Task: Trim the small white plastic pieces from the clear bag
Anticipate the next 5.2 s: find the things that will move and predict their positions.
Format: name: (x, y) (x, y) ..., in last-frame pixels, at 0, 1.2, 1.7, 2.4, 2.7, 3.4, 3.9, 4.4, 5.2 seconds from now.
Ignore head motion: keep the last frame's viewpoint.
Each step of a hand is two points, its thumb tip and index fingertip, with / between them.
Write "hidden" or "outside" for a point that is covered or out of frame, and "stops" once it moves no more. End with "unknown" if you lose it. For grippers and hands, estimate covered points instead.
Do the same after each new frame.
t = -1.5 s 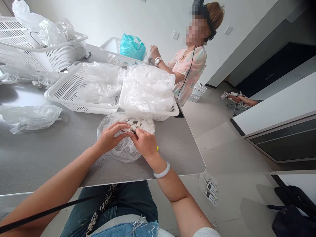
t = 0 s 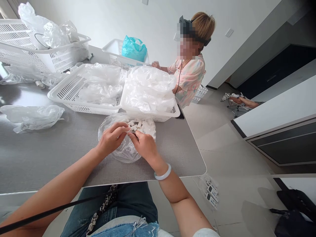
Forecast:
small white plastic piece: (128, 131) (128, 129) (128, 128) (129, 129) (129, 130) (130, 129) (124, 123) (124, 125) (125, 128)
left hand: (125, 130)/(129, 132) (126, 127)/(124, 130) (131, 132)/(131, 126) (129, 135)/(132, 126) (128, 134)/(133, 126) (128, 134)/(133, 125) (125, 127)/(127, 117) (123, 125)/(127, 118) (123, 128)/(125, 128)
right hand: (127, 133)/(134, 144) (128, 133)/(135, 139) (130, 131)/(136, 139) (126, 134)/(136, 138) (127, 133)/(136, 138) (127, 133)/(135, 139) (135, 132)/(137, 136) (128, 126)/(127, 119) (123, 128)/(122, 123)

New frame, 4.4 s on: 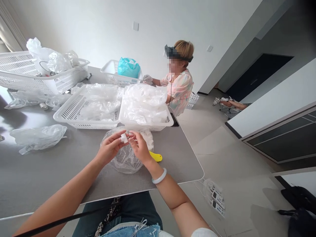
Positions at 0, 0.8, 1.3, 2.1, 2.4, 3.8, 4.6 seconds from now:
left hand: (124, 138)/(127, 131) (124, 140)/(125, 140) (124, 138)/(130, 138) (126, 140)/(125, 140) (126, 137)/(126, 140) (108, 109)/(106, 105) (102, 107)/(101, 106)
right hand: (128, 138)/(127, 132) (123, 140)/(122, 136) (126, 140)/(123, 135) (132, 136)/(124, 135) (126, 139)/(126, 141) (130, 128)/(129, 133) (93, 98)/(100, 106)

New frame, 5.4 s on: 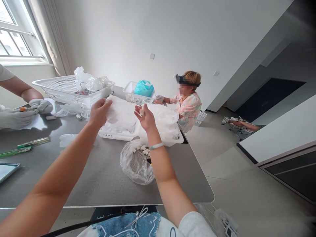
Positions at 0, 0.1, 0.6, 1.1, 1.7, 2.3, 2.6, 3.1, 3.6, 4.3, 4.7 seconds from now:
thin translucent plastic bag: (122, 115) (122, 118) (135, 145) (144, 156) (145, 157) (163, 116) (160, 123) (162, 121) stops
yellow utility knife: (150, 161) (150, 161) (150, 161) (150, 161) (150, 161) (150, 161) (150, 161) (150, 161) (150, 161) (160, 168) (159, 168)
left hand: (112, 101)/(112, 103) (112, 106)/(114, 107) (128, 145)/(130, 135) (134, 169)/(129, 169) (141, 166)/(136, 171) (166, 111)/(171, 110) (162, 127)/(168, 122) (162, 121)/(168, 115) (144, 155)/(146, 157) (142, 153)/(142, 154) (144, 149)/(145, 151)
right hand: (143, 103)/(139, 109) (137, 114)/(135, 120) (148, 140)/(145, 148) (161, 149)/(159, 156) (139, 172)/(143, 149) unknown

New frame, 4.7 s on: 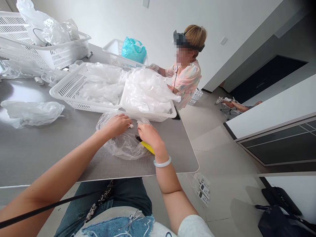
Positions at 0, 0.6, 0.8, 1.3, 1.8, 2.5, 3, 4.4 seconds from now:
small metal blade: hidden (139, 124) (138, 125) hidden hidden (132, 123) hidden (133, 124)
small white plastic piece: (131, 126) (127, 124) (127, 124) (127, 129) (128, 125) (126, 119) (129, 122) (128, 121)
left hand: (129, 125)/(131, 127) (130, 128)/(132, 124) (130, 128)/(132, 123) (130, 131)/(132, 127) (128, 125)/(129, 124) (126, 119)/(126, 114) (131, 126)/(130, 119) (129, 120)/(129, 126)
right hand: (140, 130)/(136, 133) (140, 126)/(136, 128) (143, 130)/(137, 136) (132, 133)/(128, 139) (135, 126)/(131, 127) (138, 131)/(129, 135) (129, 135)/(121, 139) (130, 135)/(123, 139)

